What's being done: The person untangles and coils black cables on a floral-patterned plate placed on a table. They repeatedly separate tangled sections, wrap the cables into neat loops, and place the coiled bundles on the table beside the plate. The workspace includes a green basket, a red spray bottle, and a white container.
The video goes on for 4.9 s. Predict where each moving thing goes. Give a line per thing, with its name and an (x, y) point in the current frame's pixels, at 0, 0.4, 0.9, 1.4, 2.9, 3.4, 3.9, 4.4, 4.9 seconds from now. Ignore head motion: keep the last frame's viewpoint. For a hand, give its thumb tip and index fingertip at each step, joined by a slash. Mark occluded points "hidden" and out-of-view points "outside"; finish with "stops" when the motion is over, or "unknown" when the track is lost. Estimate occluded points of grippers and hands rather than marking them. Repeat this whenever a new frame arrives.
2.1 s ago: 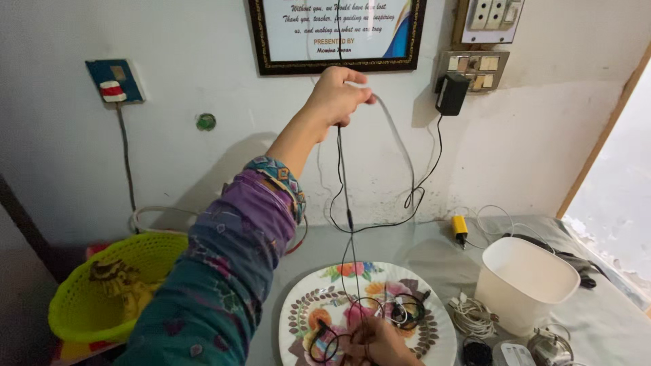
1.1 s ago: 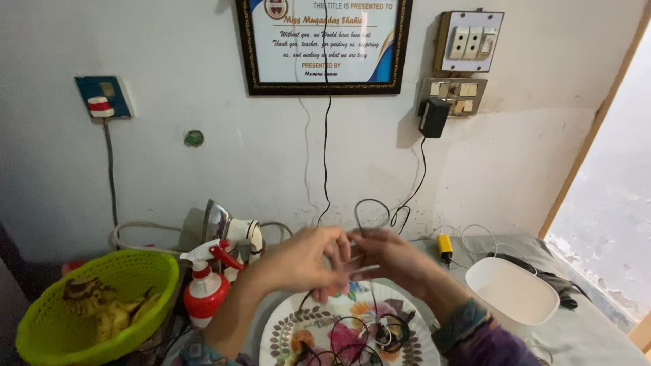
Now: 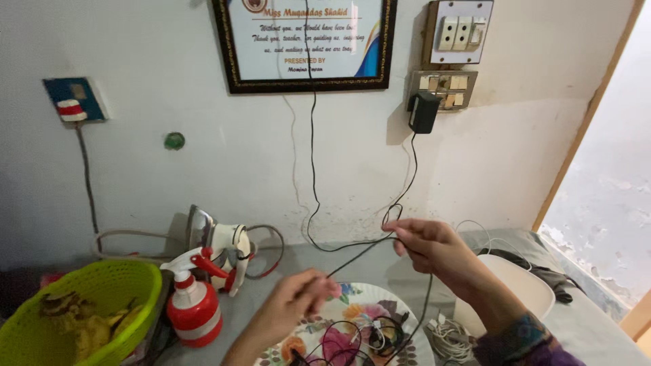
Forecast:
black cable: (381, 242) (362, 298) (360, 283) (352, 281) (374, 293) (371, 306) (361, 285) (352, 284) (359, 275)
left hand: (325, 281)/(336, 289) (338, 283)/(340, 280) (355, 294)/(353, 285) (344, 292)/(336, 280) (371, 287)/(364, 294) (349, 324)/(339, 339) (356, 281)/(349, 294) (349, 310)/(348, 341) (354, 265)/(351, 272)
right hand: (402, 231)/(385, 231) (380, 278)/(356, 310) (364, 271)/(356, 263) (354, 295)/(350, 286) (375, 296)/(364, 303) (387, 295)/(379, 301) (366, 278)/(352, 283) (366, 271)/(357, 267) (365, 280)/(355, 283)

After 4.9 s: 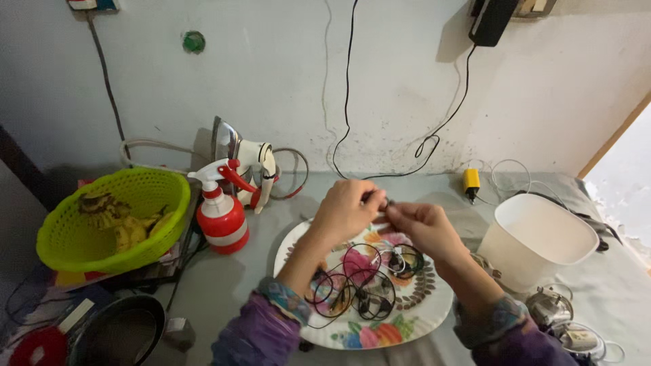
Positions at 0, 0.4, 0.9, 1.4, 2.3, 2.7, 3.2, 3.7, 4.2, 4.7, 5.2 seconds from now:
black cable: (384, 206) (397, 211) (380, 239) (374, 217) (375, 226) (387, 213) (388, 253) (382, 216) (394, 239) (374, 229) (370, 235)
left hand: (381, 195)/(376, 202) (394, 252)/(387, 259) (370, 215)/(355, 221) (375, 220)/(364, 237) (372, 209)/(359, 223) (376, 261)/(377, 278) (365, 218)/(347, 230) (381, 267)/(384, 287) (350, 227)/(343, 238) (381, 246)/(374, 244) (372, 253)/(359, 241)
right hand: (391, 211)/(379, 214) (406, 192)/(392, 184) (383, 230)/(369, 242) (384, 212)/(366, 213) (380, 217)/(359, 225) (406, 191)/(375, 191) (397, 223)/(373, 249) (422, 192)/(374, 198) (417, 218)/(392, 231) (403, 220)/(357, 227) (388, 231)/(369, 228)

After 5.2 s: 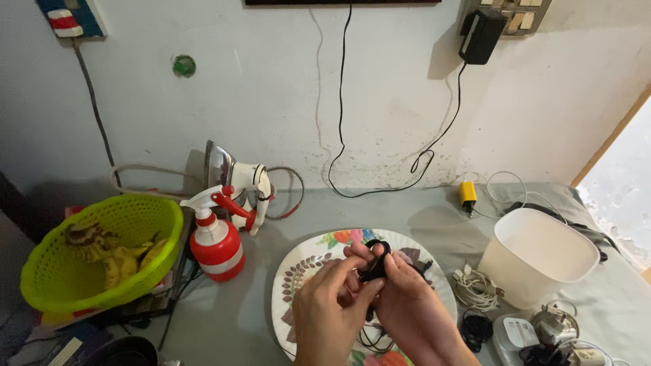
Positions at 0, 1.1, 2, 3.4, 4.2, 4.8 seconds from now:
black cable: (374, 261) (364, 272) (362, 278) (363, 272) (370, 278) (372, 279)
left hand: (378, 282)/(363, 268) (371, 286)/(353, 284) (349, 285)/(346, 270) (358, 270)/(362, 276) (364, 279)/(360, 281) (366, 277)/(366, 285)
right hand: (393, 256)/(373, 254) (377, 266)/(357, 264) (362, 299)/(357, 285) (381, 292)/(370, 288) (385, 288)/(387, 276) (387, 281)/(398, 264)

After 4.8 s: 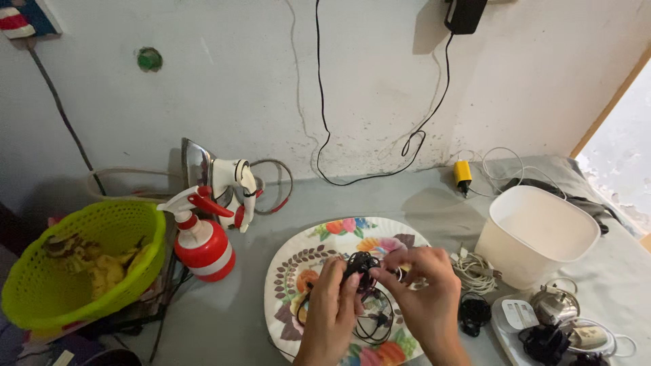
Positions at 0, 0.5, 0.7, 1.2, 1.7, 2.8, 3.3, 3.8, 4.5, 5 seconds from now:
black cable: (360, 271) (376, 279) (375, 280) (374, 282) (384, 283) (392, 281) (429, 328) (476, 301) (474, 309) (479, 305)
left hand: (354, 271)/(355, 278) (368, 281)/(363, 286) (370, 279)/(362, 283) (367, 278)/(367, 289) (374, 277)/(382, 287) (391, 290)/(382, 289) (423, 320)/(413, 316) (476, 288)/(473, 279) (467, 289)/(468, 289) (476, 312)/(473, 284)
right hand: (376, 273)/(387, 255) (387, 278)/(380, 271) (382, 279)/(381, 273) (404, 278)/(386, 274) (399, 289)/(379, 287) (395, 292)/(395, 276) (447, 335)/(438, 322) (488, 304)/(491, 296) (481, 309)/(485, 301) (491, 313)/(493, 290)

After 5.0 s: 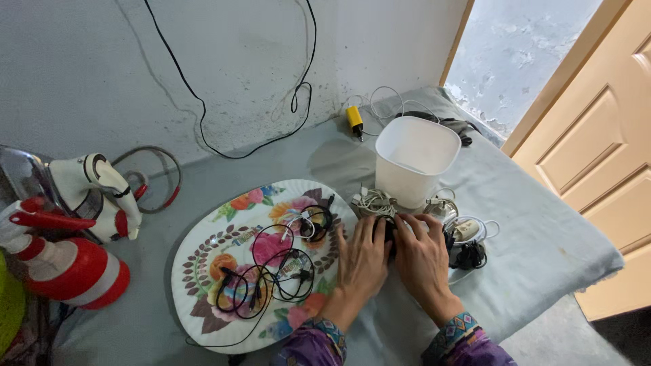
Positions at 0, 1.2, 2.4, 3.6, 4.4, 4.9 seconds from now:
black cable: (390, 234) (383, 237) (383, 273) hidden (389, 267) (389, 267)
thin black cable with plug: (261, 280) (261, 280) (261, 280) (261, 280) (270, 277) (260, 264)
left hand: (389, 241)/(382, 218) (389, 251)/(382, 217) (400, 328)/(393, 280) (337, 305)/(333, 272) (124, 268)/(142, 264) (179, 230)/(193, 229)
right hand: (399, 237)/(398, 216) (403, 231)/(392, 217) (401, 279)/(397, 270) (363, 293)/(363, 255) (263, 272)/(252, 263) (236, 218)/(227, 211)

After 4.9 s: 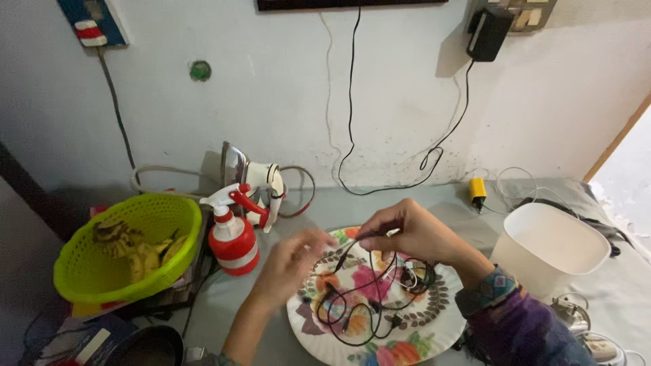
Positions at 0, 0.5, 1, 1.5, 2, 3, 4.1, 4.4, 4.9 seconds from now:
thin black cable with plug: (358, 290) (357, 284) (378, 257) (310, 200) (351, 290) (332, 223) (434, 242) (428, 240) (444, 210)
left hand: (321, 240)/(326, 242) (282, 213)/(299, 223) (350, 201)/(351, 213) (166, 193)/(187, 194) (375, 207)/(374, 195) (267, 215)/(259, 215) (434, 246)/(424, 242) (422, 225)/(416, 219) (417, 235)/(422, 221)
right hand: (366, 245)/(358, 237) (376, 228)/(375, 223) (371, 200)/(364, 200) (440, 218)/(450, 238) (388, 222)/(384, 224) (457, 237)/(452, 247) (452, 221)/(442, 223) (443, 239)/(435, 260) (464, 186)/(445, 190)

